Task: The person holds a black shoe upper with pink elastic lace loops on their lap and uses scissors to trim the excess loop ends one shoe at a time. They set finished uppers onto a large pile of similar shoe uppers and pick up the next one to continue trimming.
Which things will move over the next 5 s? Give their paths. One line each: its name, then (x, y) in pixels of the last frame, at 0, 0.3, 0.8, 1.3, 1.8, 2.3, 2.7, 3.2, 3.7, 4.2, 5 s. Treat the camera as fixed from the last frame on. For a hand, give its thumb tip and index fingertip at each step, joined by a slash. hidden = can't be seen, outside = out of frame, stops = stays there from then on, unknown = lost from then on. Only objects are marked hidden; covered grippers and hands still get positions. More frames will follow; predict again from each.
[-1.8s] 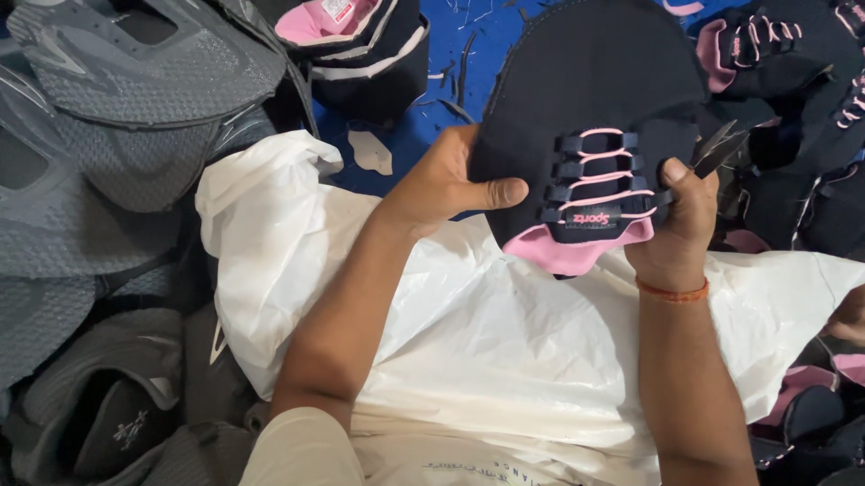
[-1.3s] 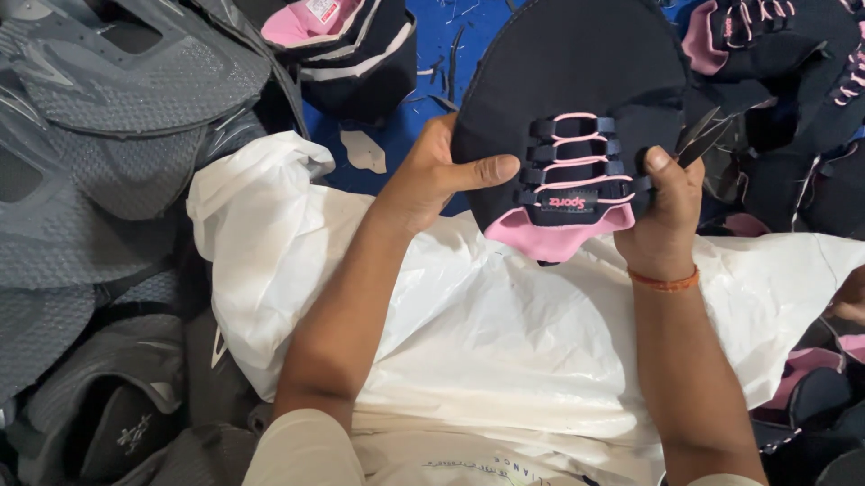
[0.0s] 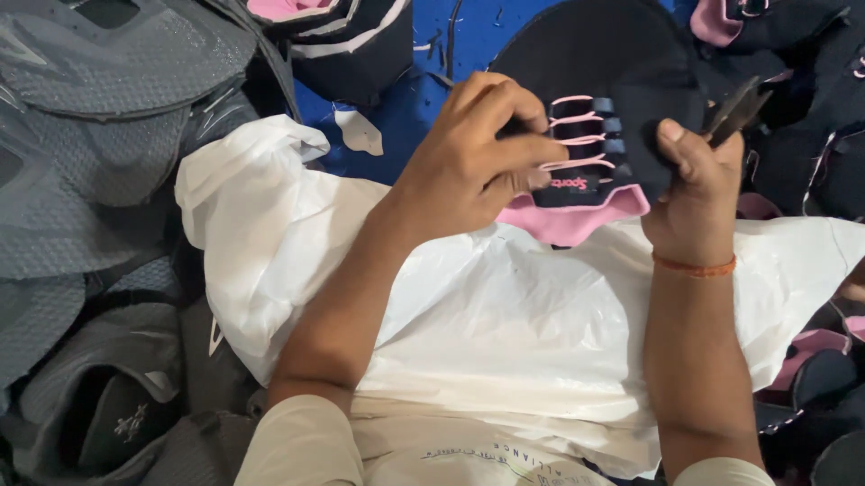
black shoe upper with pink laces: (595, 121) (596, 116) (591, 121) (588, 111) (579, 116) (573, 117) (562, 122) (580, 108) (583, 113) (583, 121) (596, 101)
metal trimming scissors: (733, 115) (751, 114) (738, 132) (748, 127) (747, 134) (719, 138) (706, 144) (736, 142) (735, 145) (759, 144) (755, 120)
left hand: (549, 178)/(555, 154) (547, 210)/(544, 184) (555, 176)/(559, 153) (557, 188)/(546, 155) (521, 178)/(504, 140) (537, 163)/(526, 154) (505, 134)/(491, 128) (519, 145)/(515, 139) (560, 170)/(554, 154) (492, 124)/(474, 133) (535, 153)/(543, 136)
right hand: (669, 122)/(675, 121) (680, 128)/(687, 89) (667, 138)/(679, 95) (669, 146)/(693, 107) (671, 147)/(702, 116) (646, 157)/(667, 103) (630, 163)/(660, 115) (653, 159)/(674, 114) (662, 165)/(685, 111) (673, 167)/(697, 125) (678, 138)/(696, 85)

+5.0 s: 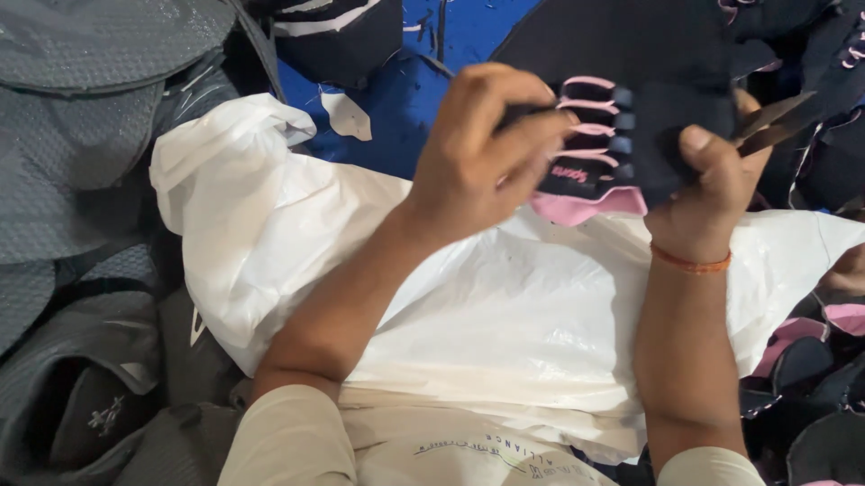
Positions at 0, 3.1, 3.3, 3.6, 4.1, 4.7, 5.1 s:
metal trimming scissors: (770, 126) hidden hidden hidden hidden (668, 335) hidden
white plastic sheet: (487, 302) (487, 302) (487, 302) (487, 302) (497, 312) (493, 230) (503, 248)

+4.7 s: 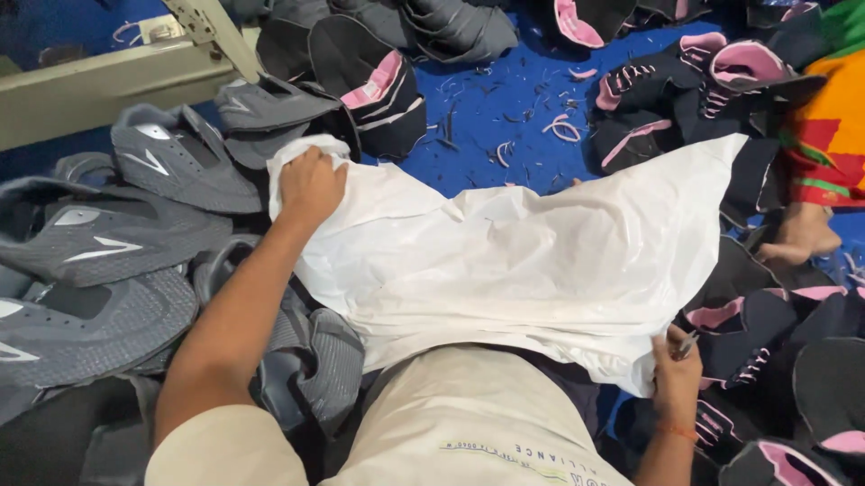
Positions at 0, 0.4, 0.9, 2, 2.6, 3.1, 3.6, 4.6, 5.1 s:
white plastic sheet: (500, 270) (506, 271) (505, 235) (500, 174) (500, 174) (453, 232) (443, 205) (482, 51) (482, 51)
left hand: (342, 169)/(325, 163) (285, 146)/(283, 137) (331, 233)/(324, 211) (260, 293)/(261, 269) (245, 163)/(242, 166) (436, 183)/(438, 171) (423, 140)/(426, 144) outside unknown
right hand: (663, 335)/(661, 328) (675, 356)/(675, 361) (613, 310)/(624, 312) unknown

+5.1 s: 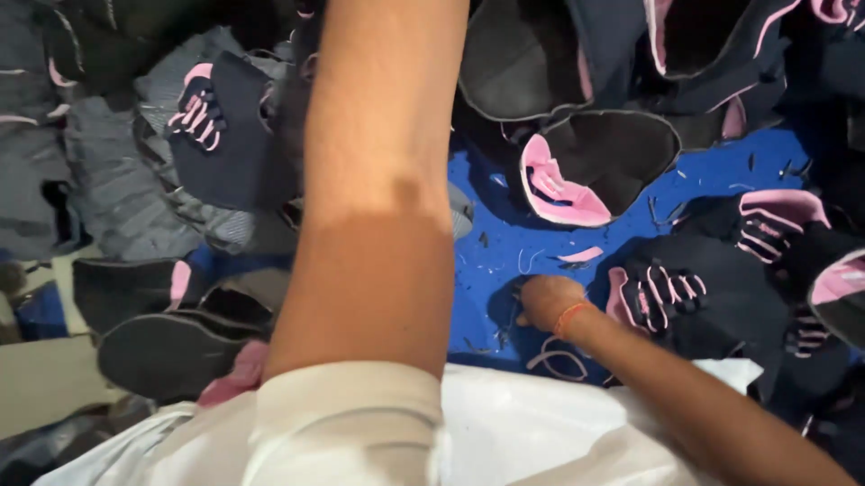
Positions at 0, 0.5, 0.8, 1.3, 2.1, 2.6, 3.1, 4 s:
black shoe upper with pink laces: hidden hidden hidden hidden (374, 191) (294, 330) (318, 296) (349, 272)
black shoe upper with pink collar: hidden hidden (433, 283) (379, 256) stops
black shoe upper with pink collar: hidden hidden hidden outside (498, 136) (522, 65) stops
black shoe upper with pink laces: hidden hidden (538, 101) (645, 296) stops
right hand: (521, 324)/(533, 301) (518, 318)/(521, 294) (514, 319)/(521, 295) (537, 324)/(547, 301) (541, 310)/(555, 297) (547, 300)/(554, 293) (582, 325)/(612, 320) (499, 313)/(496, 317)

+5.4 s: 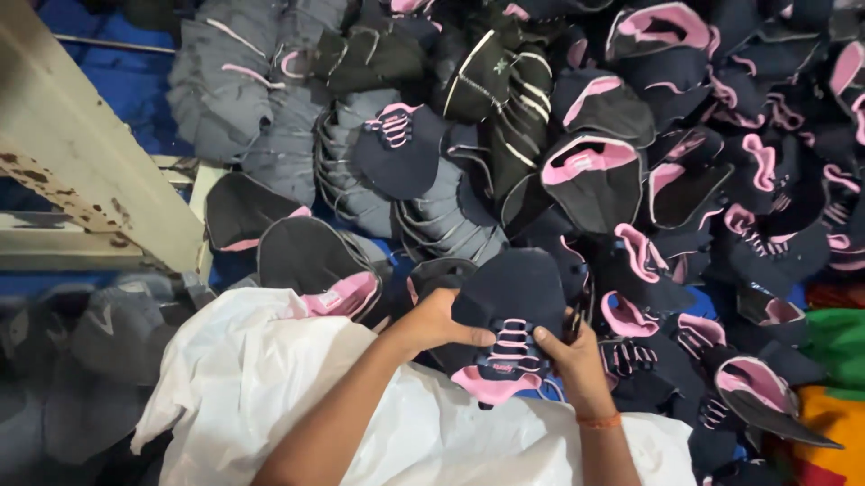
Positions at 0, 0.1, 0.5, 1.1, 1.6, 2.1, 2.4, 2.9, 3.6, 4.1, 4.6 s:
metal trimming scissors: (573, 324) (572, 323) (566, 323) (570, 321) (575, 321) (575, 320) (577, 321) (580, 316) (594, 332) (600, 335) (570, 342)
black shoe upper with pink laces: (508, 324) (509, 324) (507, 323) (509, 321) (510, 318) (511, 315) (511, 315) (515, 308) (523, 314) (530, 315) (506, 319)
left hand: (490, 339)/(497, 307) (492, 343)/(498, 310) (491, 339)/(495, 308) (496, 333)/(495, 308) (496, 326)/(497, 302) (497, 320)/(496, 302) (496, 315)/(496, 300) (497, 304)/(495, 288) (497, 298)/(497, 296) (495, 298)/(481, 276) (519, 371)/(515, 362)
right hand: (538, 330)/(541, 310) (536, 330)/(537, 310) (533, 328)/(536, 316) (538, 323)/(542, 317) (538, 324)/(542, 310) (540, 322)/(545, 311) (537, 331)/(543, 312) (543, 323)/(549, 310) (551, 337)/(557, 308) (558, 335)/(568, 314) (531, 339)/(546, 342)

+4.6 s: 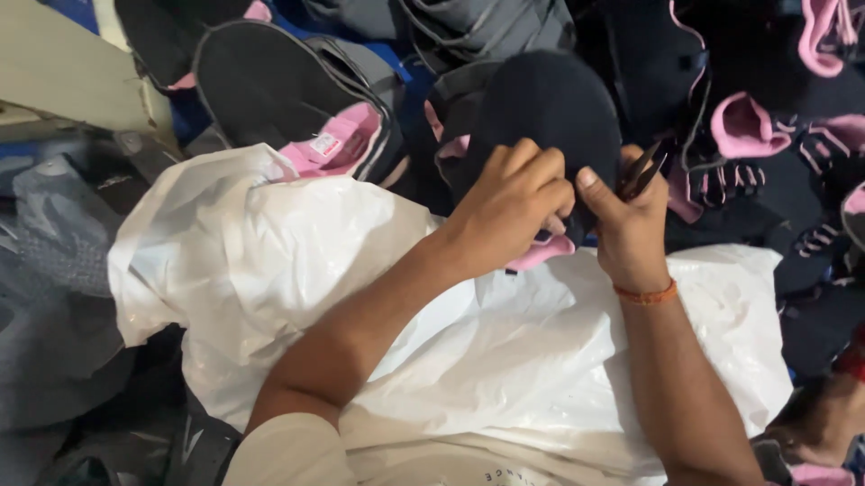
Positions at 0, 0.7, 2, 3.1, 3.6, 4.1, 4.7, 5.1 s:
metal trimming scissors: (642, 173) (705, 159) (731, 161) (701, 175) (713, 184) (666, 173) (691, 170) (685, 167)
black shoe upper with pink laces: (547, 149) (600, 117) (622, 132) (590, 143) (610, 146) (571, 148) (586, 147) (588, 146)
left hand: (562, 221)/(559, 211) (552, 173)/(548, 147) (573, 194)/(597, 164) (557, 178)/(543, 167) (567, 173)/(565, 151) (546, 138)/(531, 133) (557, 174)/(549, 161) (560, 164)/(556, 148)
right hand: (583, 173)/(605, 175) (645, 147)/(651, 131) (671, 152)/(690, 114) (622, 175)/(653, 127) (640, 182)/(669, 135) (605, 173)/(619, 125) (620, 174)/(638, 136) (624, 168)/(644, 136)

